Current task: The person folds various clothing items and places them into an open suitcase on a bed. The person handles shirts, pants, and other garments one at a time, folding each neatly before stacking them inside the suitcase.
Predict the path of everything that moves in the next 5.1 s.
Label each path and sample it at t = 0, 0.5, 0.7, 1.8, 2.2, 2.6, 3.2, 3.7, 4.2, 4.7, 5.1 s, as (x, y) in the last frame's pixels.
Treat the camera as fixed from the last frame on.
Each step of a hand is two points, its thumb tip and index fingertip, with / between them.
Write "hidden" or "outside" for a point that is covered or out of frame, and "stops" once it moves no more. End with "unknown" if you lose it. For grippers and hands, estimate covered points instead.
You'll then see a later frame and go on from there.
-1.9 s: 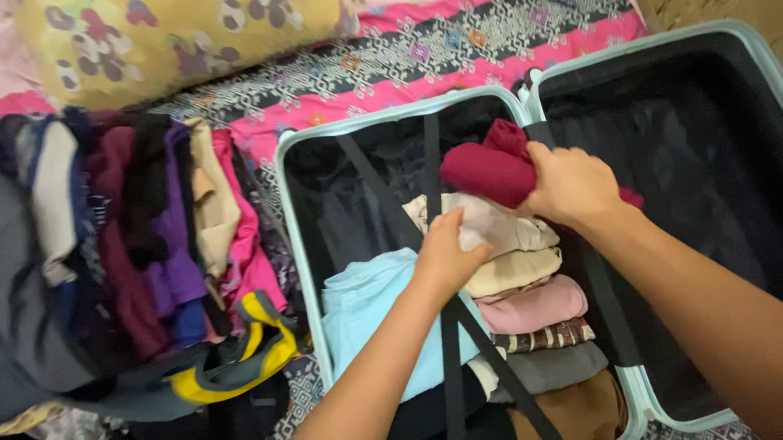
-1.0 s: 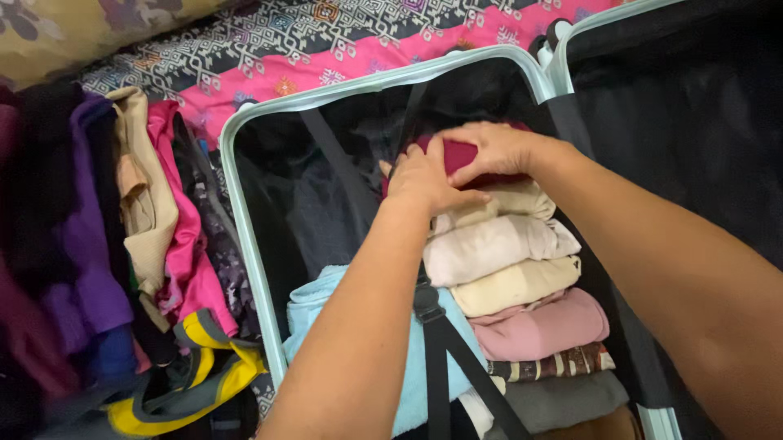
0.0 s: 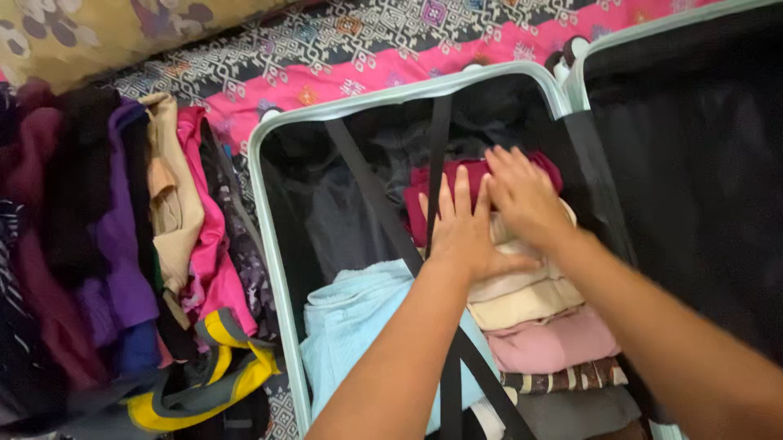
rolled maroon garment: (475, 181) (472, 202) stops
gray garment with yellow trim: (184, 389) (184, 389) (184, 389) (193, 348) (228, 383) (277, 244) (391, 346) (381, 349) (383, 358) (379, 340) (373, 358)
left hand: (533, 268)/(482, 171) (520, 294)/(496, 233) (413, 330)/(406, 294) outside/(83, 429) outside outside outside/(328, 418) outside/(297, 420) outside (337, 408)/(326, 393) outside/(341, 401)
right hand: (487, 178)/(489, 150) (486, 189)/(496, 149) (446, 221)/(465, 175) outside/(119, 411) (130, 421)/(132, 408) (174, 218)/(182, 189) (403, 417)/(437, 357) outside outside outside/(351, 427) (367, 438)/(365, 389)

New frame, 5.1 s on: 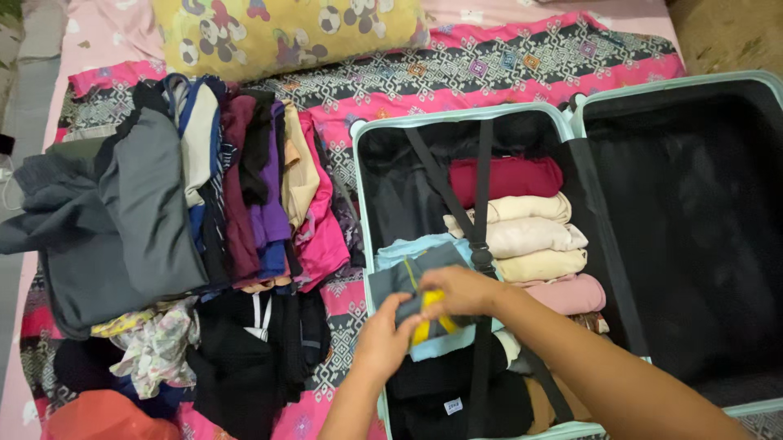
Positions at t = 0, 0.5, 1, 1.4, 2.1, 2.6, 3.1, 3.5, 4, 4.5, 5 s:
gray garment with yellow trim: (422, 287) (425, 272) (421, 270) (435, 271) (539, 131) (505, 130) (502, 135) (514, 138) stops
gray and black shirt: (149, 196) (149, 196) (149, 196) (149, 196) (149, 196) (149, 196) (149, 196) (149, 196) (149, 196) (154, 184) (184, 191)
left hand: (419, 317)/(407, 297) (408, 278)/(392, 266) (409, 287)/(416, 281) (429, 260)/(425, 250) (523, 200)/(514, 174) (545, 212)/(508, 149) (541, 217)/(508, 158) (487, 256)/(484, 238) (232, 278)/(237, 268) (208, 298)/(158, 276) (252, 287)/(226, 237)
right hand: (427, 318)/(424, 292) (430, 317)/(417, 286) (425, 279)/(414, 264) (439, 278)/(431, 247) (547, 149)/(539, 119) (508, 143)/(504, 112) (494, 158)/(499, 134) (475, 167)/(490, 141) (198, 259)/(174, 234) (192, 270)/(171, 251) (290, 241)/(252, 239)

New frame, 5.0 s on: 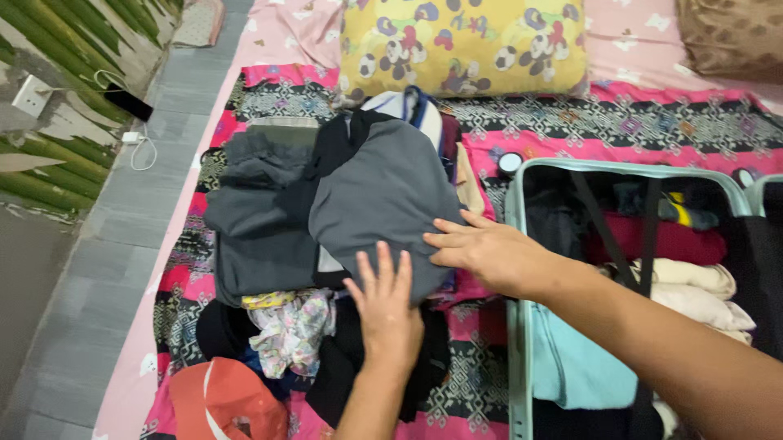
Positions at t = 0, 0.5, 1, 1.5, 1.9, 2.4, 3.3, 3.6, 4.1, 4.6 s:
gray and black shirt: (382, 202) (519, 273) (570, 320) (579, 349) (573, 349) (590, 374) (575, 359) (591, 383) (598, 363) (596, 369)
left hand: (410, 304)/(405, 251) (522, 349)/(528, 307) (545, 404)/(559, 368) (551, 392)/(538, 376) (536, 365)/(528, 366) (589, 409)/(567, 372) (581, 417)/(570, 365) (560, 408)/(557, 352) (568, 397)/(539, 332) (560, 399)/(548, 341)
right hand: (475, 269)/(436, 258) (593, 328)/(559, 314) (622, 407)/(594, 385) (608, 394)/(602, 373) (592, 408)/(576, 366) (589, 410)/(572, 385) (572, 393)/(555, 351) (580, 404)/(558, 366) (586, 396)/(569, 328) (600, 409)/(559, 333)

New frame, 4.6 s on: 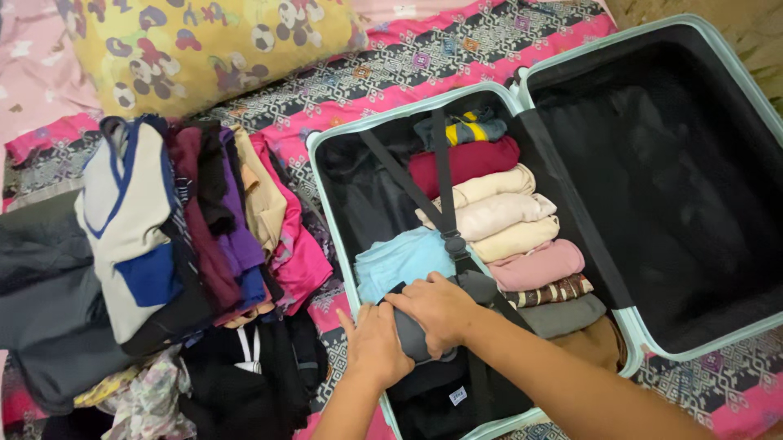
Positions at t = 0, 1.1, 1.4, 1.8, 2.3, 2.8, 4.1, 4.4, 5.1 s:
gray and black shirt: (418, 324) (502, 110) (490, 103) (461, 118) (473, 112) (473, 117) hidden hidden hidden
dark gray pants: (49, 299) (49, 299) (49, 299) (49, 299) (49, 299) (49, 299) (112, 284) (96, 316) (183, 401)
left hand: (408, 360)/(387, 310) (483, 125)/(489, 96) (479, 129)/(476, 89) (445, 143)/(438, 109) (493, 182)/(466, 132) (480, 186)/(472, 151) (135, 328)/(148, 322) (89, 347)/(101, 334) (93, 422)/(128, 380)
right hand: (440, 356)/(390, 300) (515, 121)/(499, 90) (496, 97)/(485, 83) (462, 123)/(448, 111) (475, 128)/(464, 101) (483, 149)/(475, 115) (124, 349)/(72, 332) (103, 338)/(63, 324) (229, 413)/(170, 427)

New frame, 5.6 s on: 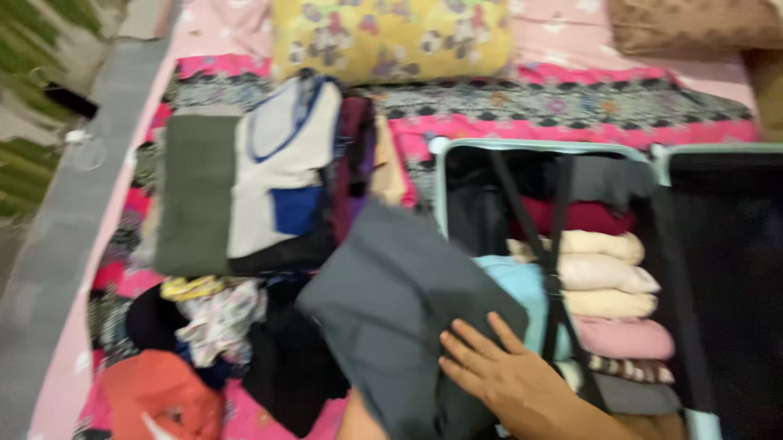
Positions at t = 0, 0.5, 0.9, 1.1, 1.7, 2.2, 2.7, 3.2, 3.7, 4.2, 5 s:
dark gray pants: (410, 318) (524, 307) (521, 310) (517, 303) (531, 304) (529, 297) (529, 313) (529, 302) (522, 297) (522, 290) (464, 194)
left hand: (381, 269)/(417, 258) (460, 271)/(450, 270) (469, 384)/(421, 324) (438, 356)/(403, 309) (474, 351)/(464, 333) (470, 309)/(452, 298) (505, 341)/(482, 330) (491, 298)/(478, 304) (498, 334)/(489, 278) (499, 325)/(497, 268) (450, 197)/(452, 191)
right hand: (485, 393)/(445, 358) (526, 383)/(501, 347) (540, 365)/(509, 333) (565, 377)/(533, 343) (550, 348)/(550, 331) (526, 352)/(520, 327) (517, 342)/(517, 322) (518, 342)/(524, 316) (509, 295)/(512, 273) (535, 333)/(521, 286) (467, 218)/(470, 192)

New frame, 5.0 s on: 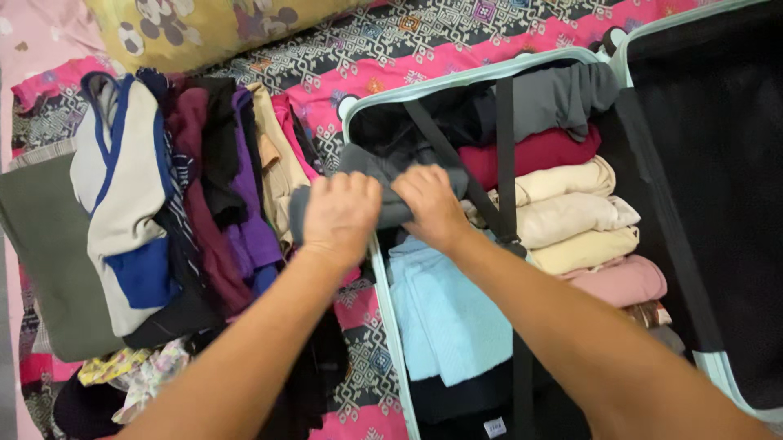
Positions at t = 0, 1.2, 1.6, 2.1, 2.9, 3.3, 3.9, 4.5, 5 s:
dark gray pants: (382, 196) (444, 229) (435, 229) (416, 229) (458, 223) (458, 223) (458, 223) (458, 223) hidden
olive green pants: (49, 257) (49, 257) (49, 257) (49, 257) (49, 257) (62, 254) outside (162, 279) (402, 316)
white top with blue trim: (122, 208) (122, 208) (122, 208) (122, 208) (122, 208) (122, 208) (122, 208) (63, 190) (209, 184)
left hand: (368, 201)/(370, 192) (441, 256)/(417, 207) (470, 274)/(419, 217) (499, 331)/(446, 278) (128, 340)/(126, 333) (161, 300)/(169, 304) (10, 354)/(2, 337) (76, 264)/(92, 264) (259, 240)/(170, 199)
right hand: (402, 214)/(393, 185) (436, 211)/(440, 214) (443, 208)/(447, 195) (427, 264)/(422, 220) (73, 364)/(37, 319) (100, 343)/(59, 311) (61, 359)/outside (254, 316)/(276, 267) (485, 350)/(474, 316)

